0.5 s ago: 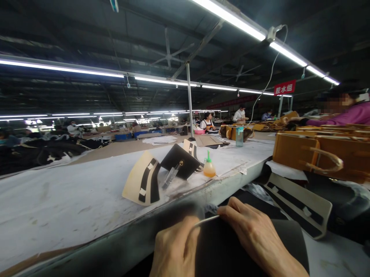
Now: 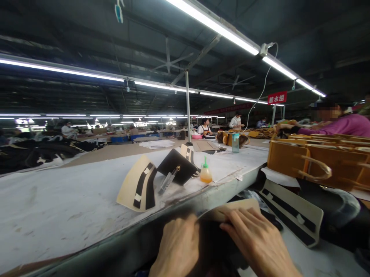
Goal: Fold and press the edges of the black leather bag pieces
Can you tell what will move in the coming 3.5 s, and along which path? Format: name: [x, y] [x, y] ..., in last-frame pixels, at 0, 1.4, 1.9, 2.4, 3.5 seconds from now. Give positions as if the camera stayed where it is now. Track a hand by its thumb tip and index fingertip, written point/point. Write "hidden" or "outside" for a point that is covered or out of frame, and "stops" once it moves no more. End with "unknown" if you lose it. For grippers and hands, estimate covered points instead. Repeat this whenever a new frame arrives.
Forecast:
black leather bag panel with cream backing and gold clasp: [220, 239] [213, 236] [220, 237] [226, 237] [230, 240]
left hand: [190, 223]/[197, 229] [185, 222]/[193, 209] [189, 229]/[196, 219] [199, 226]/[206, 214] [210, 223]/[216, 219]

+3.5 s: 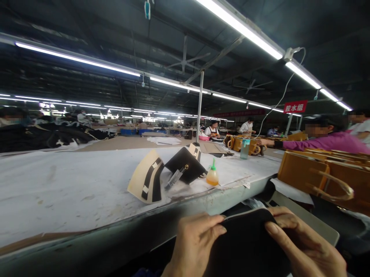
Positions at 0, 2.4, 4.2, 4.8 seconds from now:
black leather bag panel with cream backing and gold clasp: [243, 246] [215, 245] hidden hidden
plain black lining sheet: [261, 217] [261, 217] [261, 217] [247, 243]
left hand: [223, 226]/[228, 223] [200, 207]/[219, 201] [179, 195]/[178, 192] [199, 212]/[201, 220]
right hand: [265, 222]/[271, 232] [241, 232]/[242, 246] [294, 222]/[288, 213] [226, 232]/[224, 221]

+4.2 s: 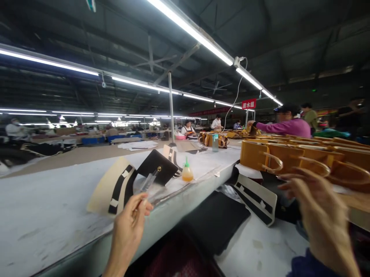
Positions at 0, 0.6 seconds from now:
left hand: [146, 199]/[147, 197] [170, 210]/[174, 217]
right hand: [244, 196]/[241, 190] [202, 221]/[200, 211]

